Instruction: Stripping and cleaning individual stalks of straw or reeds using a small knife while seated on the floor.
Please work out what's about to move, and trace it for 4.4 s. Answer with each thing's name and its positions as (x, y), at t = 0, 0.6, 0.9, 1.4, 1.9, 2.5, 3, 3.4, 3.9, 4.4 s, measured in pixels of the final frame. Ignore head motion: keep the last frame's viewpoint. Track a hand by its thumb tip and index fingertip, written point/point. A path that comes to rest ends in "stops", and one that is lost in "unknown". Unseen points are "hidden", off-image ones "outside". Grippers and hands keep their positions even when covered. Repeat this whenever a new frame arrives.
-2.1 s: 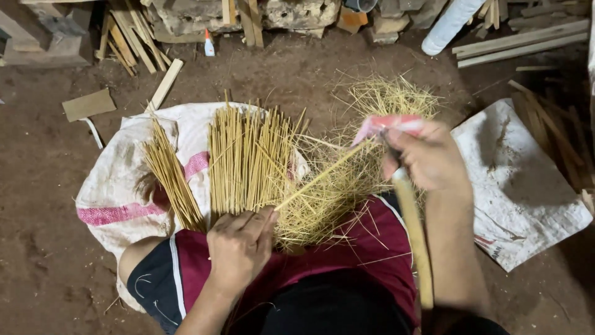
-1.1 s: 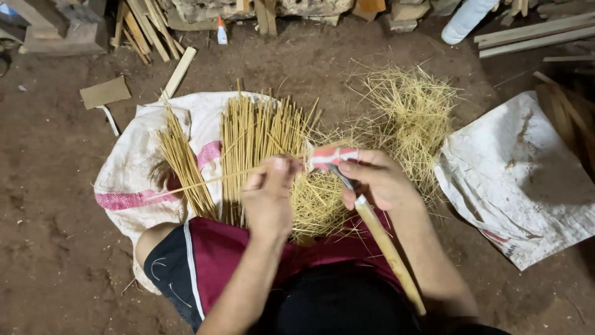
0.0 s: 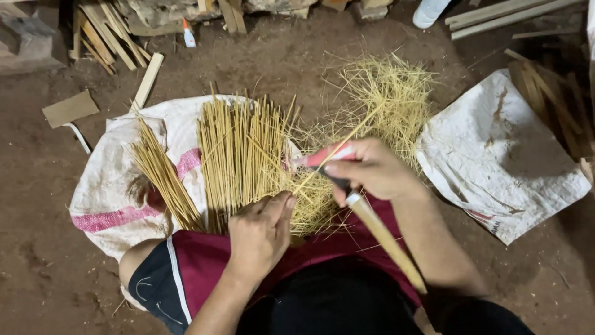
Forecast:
knife with long wooden handle: (375, 224) (382, 213) (368, 228) (377, 226) (360, 241) (400, 211) (403, 212) (410, 196) (309, 207) (271, 201)
thin yellow reed stalk: (337, 150) (320, 159) (342, 130) (343, 143) (342, 139) (320, 172) (316, 177) (306, 169) (187, 171) hidden
left hand: (287, 200)/(287, 195) (284, 203)/(284, 198) (279, 203)/(280, 200) (265, 213)/(269, 212) (283, 215)/(292, 223) (271, 216)/(276, 218) (265, 220)/(269, 220) (257, 217)/(261, 215) (196, 193)/(196, 196) (178, 199)/(175, 199)
right hand: (328, 171)/(313, 163) (344, 148)/(326, 137) (343, 147)/(327, 137) (359, 137)/(343, 128) (310, 198)/(293, 187) (362, 139)/(347, 131) (366, 139)/(352, 128) (384, 114)/(373, 108) (237, 156)/(230, 152) (192, 166)/(194, 164)

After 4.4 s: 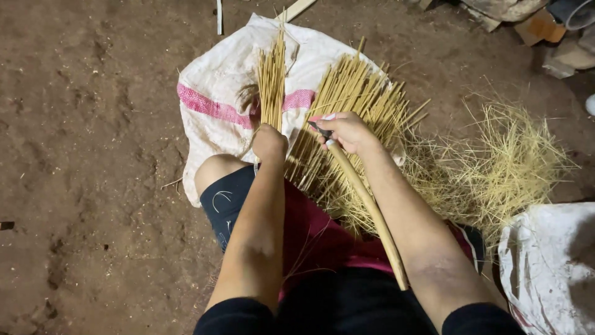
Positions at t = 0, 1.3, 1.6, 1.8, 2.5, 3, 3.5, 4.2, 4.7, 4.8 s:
knife with long wooden handle: (368, 200) (438, 242) (444, 255) (461, 255) (543, 328) outside outside outside outside outside
thin yellow reed stalk: hidden (365, 142) (384, 134) (434, 155) (532, 225) (555, 228) (507, 229) (508, 234) (536, 227) (522, 231)
left hand: (273, 136)/(269, 134) (372, 159)/(362, 161) (378, 138)/(376, 138) (414, 170)/(421, 171) (431, 240)/(437, 235) (437, 253)/(448, 253) (391, 253)/(399, 255) (397, 253)/(403, 250) (422, 259)/(428, 266) (406, 260)/(414, 264)
right hand: (319, 122)/(317, 119) (430, 160)/(426, 157) (441, 173)/(435, 166) (462, 170)/(453, 158) (541, 239)/(527, 220) (492, 260)/(480, 243) outside (569, 231)/(559, 212) (483, 258)/(471, 238) (527, 245)/(519, 227)

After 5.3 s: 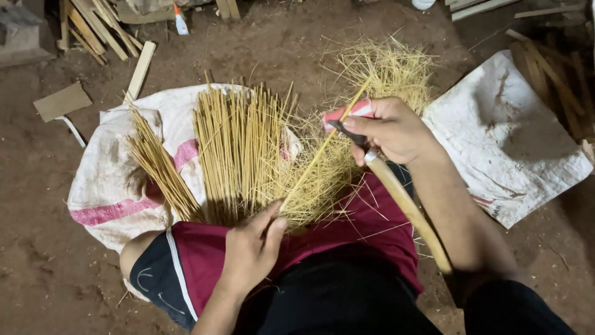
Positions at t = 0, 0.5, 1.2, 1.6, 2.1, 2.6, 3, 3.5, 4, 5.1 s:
knife with long wooden handle: (400, 194) (403, 194) (395, 211) (399, 203) (434, 170) (424, 179) (380, 219) (418, 189) (421, 192) (399, 205)
thin yellow reed stalk: (322, 149) (328, 143) (332, 139) (332, 137) (321, 158) (319, 162) (325, 151) (321, 169) (322, 170) (288, 177)
left hand: (279, 218)/(281, 200) (279, 213)/(285, 201) (291, 209)/(302, 209) (292, 212)/(307, 212) (274, 224)/(286, 225) (268, 223)/(275, 216) (287, 216)/(299, 217) (281, 220)/(288, 222) (281, 221)/(289, 221) (306, 203)/(302, 190)
right hand: (346, 122)/(330, 116) (352, 124)/(337, 116) (337, 147)/(320, 137) (339, 142)/(323, 133) (395, 79)/(378, 69) (385, 90)/(369, 81) (325, 177)/(307, 166) (378, 108)/(362, 99) (375, 114)/(361, 107) (354, 128)/(343, 126)

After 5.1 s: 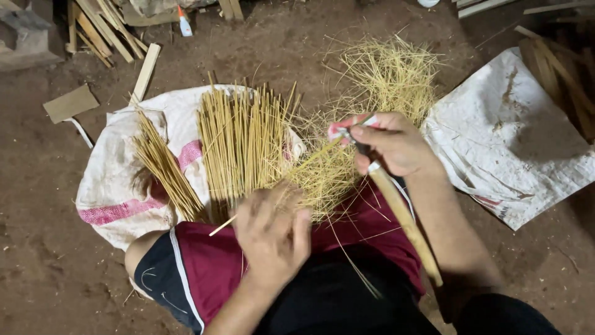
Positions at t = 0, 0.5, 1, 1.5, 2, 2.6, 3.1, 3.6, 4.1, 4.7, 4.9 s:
knife with long wooden handle: (398, 206) (389, 215) (375, 230) (373, 221) (379, 218) (364, 230) (404, 200) (401, 198) (388, 213) (373, 218) (387, 206)
thin yellow reed stalk: (286, 178) (333, 148) (336, 149) (333, 147) (325, 150) (326, 151) (289, 188) (294, 185) (297, 182) (261, 181) (294, 173)
left hand: (304, 203)/(301, 191) (286, 201)/(287, 199) (286, 199)/(285, 198) (280, 198)/(279, 196) (274, 195)/(273, 194) (281, 194)/(279, 195) (280, 199)/(281, 197) (281, 201)/(284, 203) (291, 193)/(290, 190) (281, 173)/(288, 162) (303, 196)/(300, 184)
right hand: (352, 129)/(341, 127) (335, 158)/(320, 151) (324, 178)/(306, 170) (327, 166)/(308, 155) (329, 155)/(313, 143) (317, 173)/(300, 168) (367, 124)/(349, 116) (364, 127)/(345, 119) (348, 147)/(329, 140) (329, 149)/(309, 145) (348, 135)/(334, 130)

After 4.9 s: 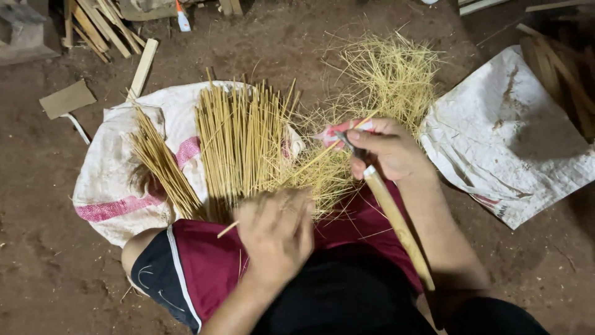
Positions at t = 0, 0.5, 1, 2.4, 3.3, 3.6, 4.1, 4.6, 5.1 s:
knife with long wooden handle: (390, 208) (385, 220) (418, 203) (280, 208) (289, 174) (303, 184) (324, 200) (331, 201) (342, 187)
thin yellow reed stalk: (297, 173) (338, 148) (318, 169) (156, 164) hidden hidden hidden hidden hidden
thin yellow reed stalk: hidden hidden hidden hidden hidden hidden (212, 142) (255, 172) (241, 163)
left hand: (306, 197)/(304, 185) (298, 190)/(296, 189) (268, 208)/(268, 203) (173, 187)/(172, 191) (225, 159)/(227, 158) (227, 161)/(226, 161) (213, 149)/(217, 146) (261, 169)/(264, 168) (241, 170)/(250, 166)
right hand: (353, 136)/(339, 131) (336, 163)/(319, 156) (383, 125)/(370, 115) (199, 166)/(201, 167) (231, 130)/(234, 132) (244, 135)/(247, 135) (277, 147)/(278, 148) (281, 132)/(284, 123) (302, 108)/(301, 104)

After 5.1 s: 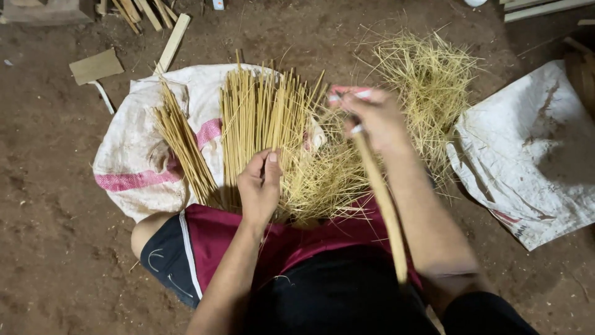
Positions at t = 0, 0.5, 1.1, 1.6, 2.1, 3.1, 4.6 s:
knife with long wooden handle: (379, 189) (393, 200) (445, 198) (416, 216) (399, 240) (443, 201) (457, 200)
thin yellow reed stalk: (274, 151) (325, 142) (339, 161) (357, 153) (372, 144) (341, 166) (342, 158)
left hand: (274, 158)/(284, 155) (294, 176)/(295, 163) (283, 205)/(286, 199) (307, 204)/(313, 201) (319, 198)/(326, 193) (292, 220)/(294, 211) (300, 222)/(310, 223)
right hand: (348, 99)/(345, 94) (353, 118)/(343, 104) (413, 104)/(402, 91) (371, 148)/(359, 137) (348, 181)/(333, 176) (404, 107)/(391, 97) (413, 102)/(401, 94)

